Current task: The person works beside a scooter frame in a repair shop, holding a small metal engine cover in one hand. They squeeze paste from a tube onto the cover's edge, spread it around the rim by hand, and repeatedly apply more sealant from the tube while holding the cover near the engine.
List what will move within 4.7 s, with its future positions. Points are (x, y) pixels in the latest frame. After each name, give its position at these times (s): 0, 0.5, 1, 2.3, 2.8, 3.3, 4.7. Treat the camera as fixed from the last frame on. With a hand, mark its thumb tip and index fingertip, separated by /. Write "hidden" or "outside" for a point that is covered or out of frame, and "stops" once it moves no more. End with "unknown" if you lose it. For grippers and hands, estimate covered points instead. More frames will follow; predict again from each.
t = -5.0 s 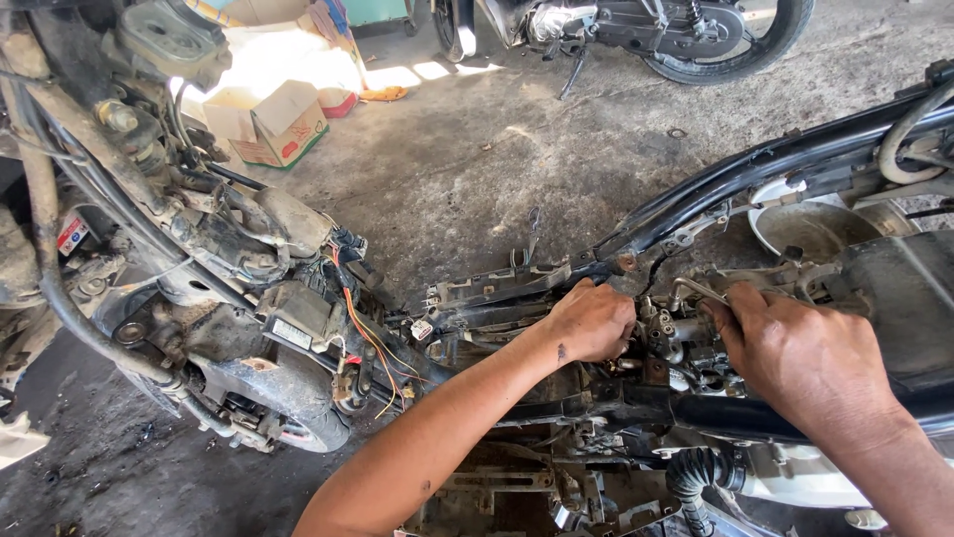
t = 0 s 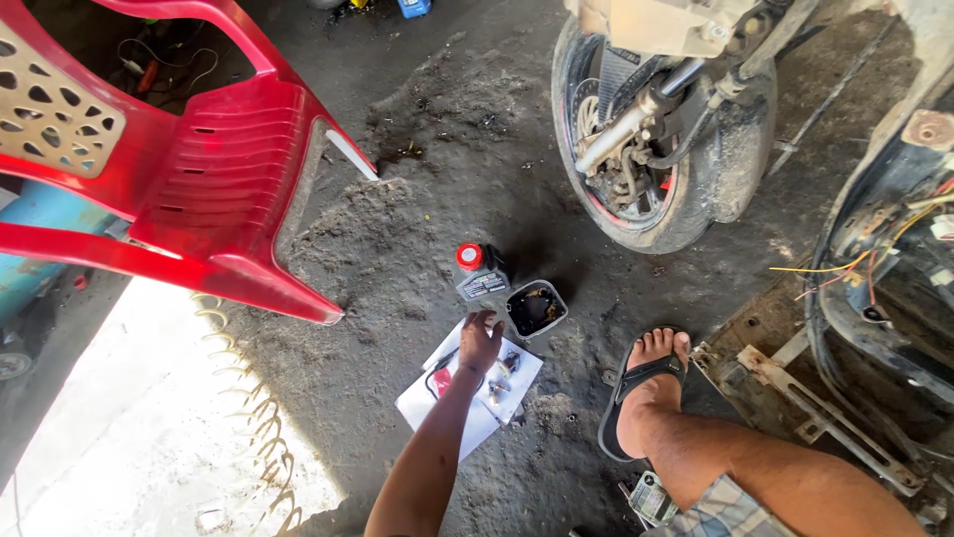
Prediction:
small metal engine cover: (535, 309) (522, 312) (570, 336) outside outside outside outside
left hand: (500, 325)/(494, 314) (509, 319)/(496, 317) (543, 329)/(548, 318) outside outside outside outside

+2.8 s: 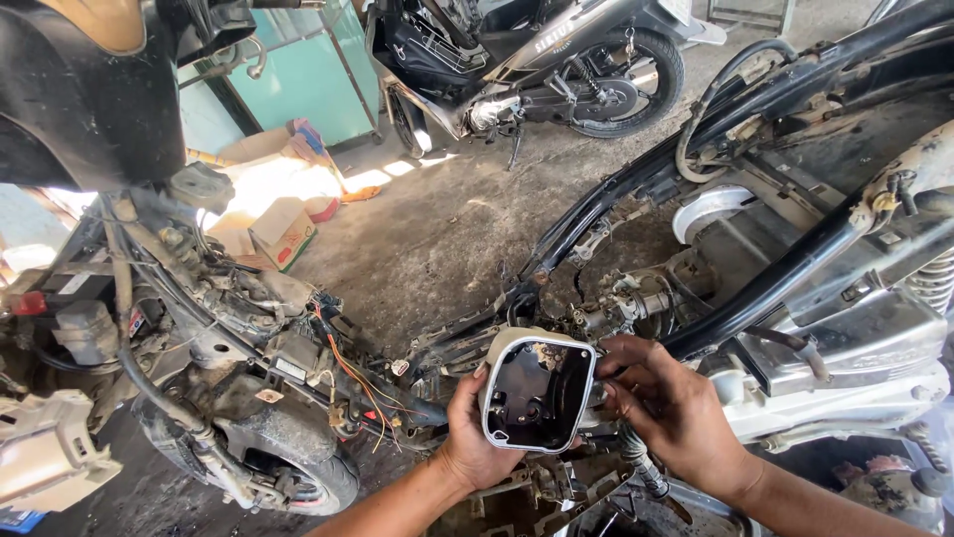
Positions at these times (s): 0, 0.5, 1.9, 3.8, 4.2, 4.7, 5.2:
small metal engine cover: (538, 391) (534, 389) (501, 366) (533, 389) (541, 419) (579, 467) (578, 492)
sealant tube: hidden hidden outside (678, 500) (722, 307) (583, 395) (597, 424)
left hand: (483, 367)/(543, 359) (479, 358)/(546, 353) (454, 344)/(498, 335) (475, 359)/(529, 360) (486, 387)/(547, 378) (525, 429)/(584, 435) (542, 483)/(602, 447)
right hand: (614, 394)/(606, 346) (604, 410)/(590, 346) outside (690, 518)/(695, 505) (704, 342)/(689, 322) (614, 455)/(608, 432) (623, 413)/(610, 373)

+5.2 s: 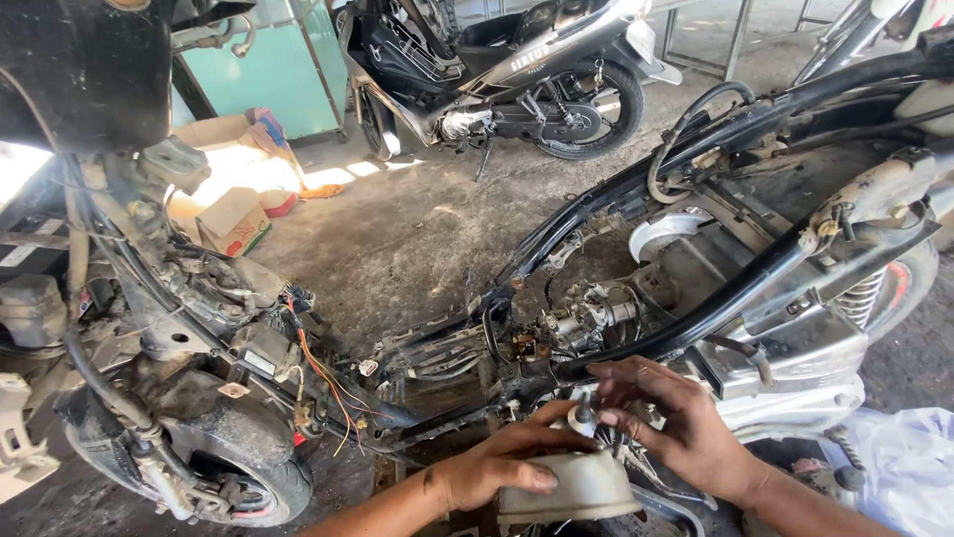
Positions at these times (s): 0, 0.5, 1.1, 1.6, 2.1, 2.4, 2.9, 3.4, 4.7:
small metal engine cover: (566, 488) (569, 499) (564, 495) (567, 513) (554, 490) (555, 469) (554, 465) (556, 488) (549, 424)
sealant tube: (584, 422) (593, 437) (589, 439) (599, 455) (572, 435) (569, 416) (569, 411) (577, 431) (637, 368)
left hand: (536, 478)/(589, 444) (541, 489)/(596, 465) (541, 486)/(592, 461) (555, 507)/(600, 484) (531, 482)/(580, 459) (532, 462)/(579, 440) (532, 456)/(577, 435) (542, 479)/(585, 455) (498, 379)/(564, 386)
right hand: (611, 412)/(599, 373) (602, 418)/(592, 399) (658, 397)/(641, 389) (637, 449)/(619, 422) (651, 467)/(658, 448) (658, 495)/(635, 490) (671, 512)/(660, 516) (621, 456)/(617, 446) (646, 399)/(637, 353)

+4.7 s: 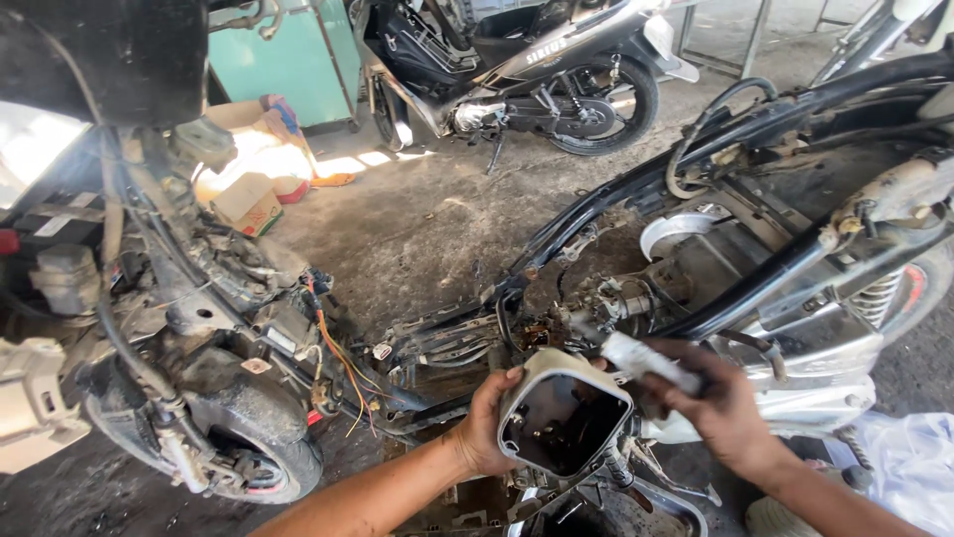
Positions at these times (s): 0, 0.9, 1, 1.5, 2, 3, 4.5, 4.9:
small metal engine cover: (563, 413) (574, 389) (577, 390) (592, 406) (595, 410) (597, 421) (603, 440) (601, 441)
sealant tube: (650, 364) (676, 413) (669, 416) (674, 412) (671, 422) (673, 434) (685, 425) (695, 419)
left hand: (514, 367)/(580, 377) (522, 352)/(591, 370) (526, 354)/(593, 367) (542, 363)/(611, 387) (545, 362)/(614, 390) (551, 372)/(614, 394) (556, 386)/(616, 412) (556, 387)/(615, 413)
right hand: (659, 394)/(651, 349) (682, 431)/(703, 373) (658, 444)/(677, 381) (658, 432)/(664, 381) (648, 439)/(661, 387) (646, 444)/(665, 386) (667, 438)/(680, 388) (673, 431)/(690, 380)

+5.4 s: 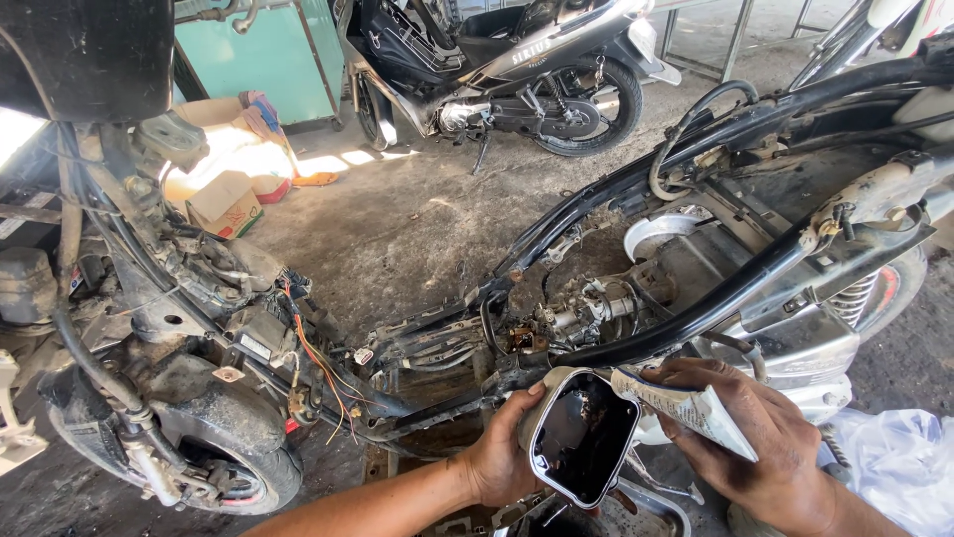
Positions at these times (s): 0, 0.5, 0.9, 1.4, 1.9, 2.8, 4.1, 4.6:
small metal engine cover: (580, 437) (575, 431) (570, 424) (562, 417) (559, 413) (555, 404) (553, 399) (550, 396)
left hand: (535, 384)/(595, 401) (530, 379)/(601, 401) (524, 372)/(602, 397) (513, 369)/(583, 383) (509, 366)/(583, 378) (501, 358)/(581, 371) (501, 357)/(580, 368) (497, 358)/(573, 369)
right hand: (664, 413)/(684, 375) (667, 419)/(710, 360) (671, 418)/(686, 370) (678, 416)/(692, 368) (683, 414)/(696, 366) stops

